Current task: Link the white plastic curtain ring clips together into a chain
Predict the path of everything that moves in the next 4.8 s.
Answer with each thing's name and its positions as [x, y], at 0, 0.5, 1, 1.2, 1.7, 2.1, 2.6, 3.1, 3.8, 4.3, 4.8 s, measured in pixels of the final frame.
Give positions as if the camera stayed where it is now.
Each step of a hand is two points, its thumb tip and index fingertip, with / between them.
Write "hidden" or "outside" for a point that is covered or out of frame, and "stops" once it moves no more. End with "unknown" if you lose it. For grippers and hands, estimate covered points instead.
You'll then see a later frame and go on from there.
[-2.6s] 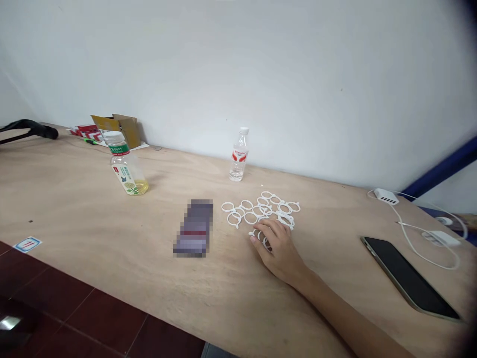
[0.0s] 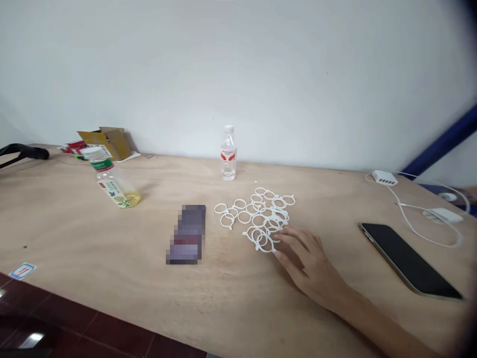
dark purple smartphone: [188, 235] [187, 232] [172, 211] [170, 203] stops
bunch of white curtain rings: [260, 238] [260, 238] [260, 238] [260, 238] [264, 241] [263, 238] [262, 242] [252, 233] [259, 236] [319, 314] [309, 277]
right hand: [278, 252]/[273, 239] [292, 261]/[285, 244] [297, 261]/[291, 245] [295, 260]/[289, 244] [294, 257]/[287, 242] [295, 258]/[287, 242] [295, 259]/[289, 245] [295, 260]/[288, 245] [297, 259]/[290, 245] [320, 312]/[315, 324] unknown

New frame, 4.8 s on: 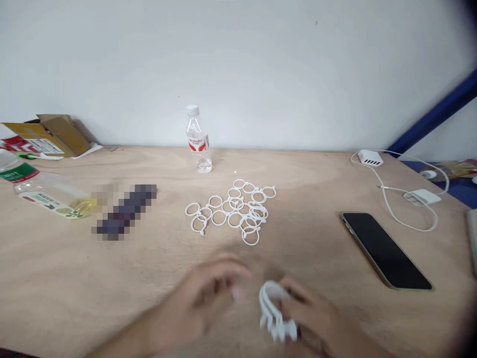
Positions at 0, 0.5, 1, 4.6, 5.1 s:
bunch of white curtain rings: [275, 293] [274, 261] stops
bunch of white curtain rings: [197, 216] [199, 212] [207, 210] hidden hidden
left hand: [237, 294]/[250, 284] [190, 220]/[196, 219] [201, 212]/[202, 211] unknown

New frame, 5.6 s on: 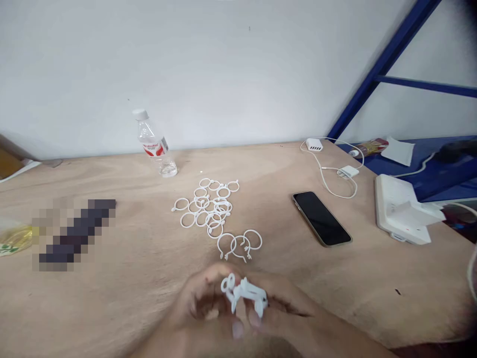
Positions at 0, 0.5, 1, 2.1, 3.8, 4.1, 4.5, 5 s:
bunch of white curtain rings: [244, 294] [250, 246] [253, 246] [253, 246] hidden hidden hidden hidden
bunch of white curtain rings: hidden [194, 212] [211, 217] [227, 231] hidden [230, 316] [236, 255] [236, 260]
bunch of white curtain rings: hidden hidden hidden hidden hidden hidden [182, 199] [185, 214]
left hand: [242, 336]/[247, 290] [189, 223]/[191, 223] [207, 221]/[209, 221] [230, 237]/[224, 245] unknown
right hand: [245, 310]/[239, 325] [260, 267]/[251, 240] [266, 255]/[262, 245] [269, 253]/[262, 247] unknown

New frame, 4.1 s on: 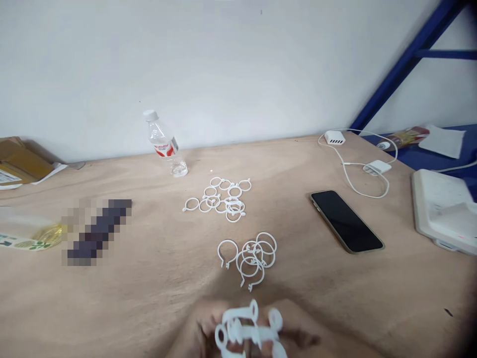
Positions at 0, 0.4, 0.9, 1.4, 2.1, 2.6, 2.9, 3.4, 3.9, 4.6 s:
bunch of white curtain rings: [246, 329] [249, 260] [249, 265] [249, 265] hidden hidden hidden hidden hidden hidden
bunch of white curtain rings: hidden [192, 200] [196, 215] [206, 216] [215, 195] [218, 196] [217, 201] [209, 197] [203, 196] [251, 273]
left hand: outside/[246, 357] [191, 214]/[198, 202] [190, 217]/[199, 206] [205, 226]/[207, 223] [217, 196]/[213, 203] [219, 201]/[217, 207] [217, 203]/[217, 208] [211, 201]/[206, 207] [203, 202]/[199, 208] [247, 267]/[236, 298]
right hand: outside/[235, 357] [263, 279]/[243, 257] [275, 241]/[262, 240] [270, 240]/[262, 242] [269, 243]/[265, 252] [267, 244]/[264, 255] [267, 246]/[262, 255] [265, 247]/[260, 255] [269, 243]/[265, 251] [254, 268]/[255, 290]

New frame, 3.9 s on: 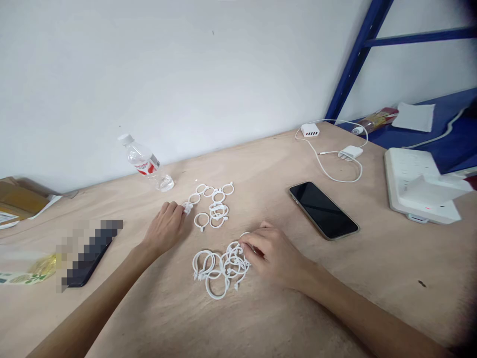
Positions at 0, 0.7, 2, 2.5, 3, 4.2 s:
bunch of white curtain rings: [186, 207] [222, 274] hidden [225, 261] [231, 260] [232, 262]
bunch of white curtain rings: hidden [213, 215] [213, 215] [213, 215] [217, 208] [223, 207]
left hand: [186, 213]/[185, 219] [213, 268]/[209, 300] unknown
right hand: [246, 242]/[243, 251] [227, 268]/[229, 290] unknown

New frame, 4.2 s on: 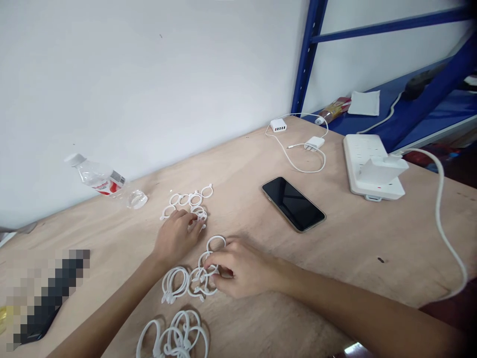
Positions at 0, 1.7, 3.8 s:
bunch of white curtain rings: [199, 216] [199, 309] hidden
bunch of white curtain rings: hidden [169, 233] [166, 338]
left hand: [200, 219]/[198, 224] [170, 334]/[190, 325] unknown
right hand: [214, 276]/[210, 275] [206, 321]/[186, 323] [161, 347]/[173, 339]

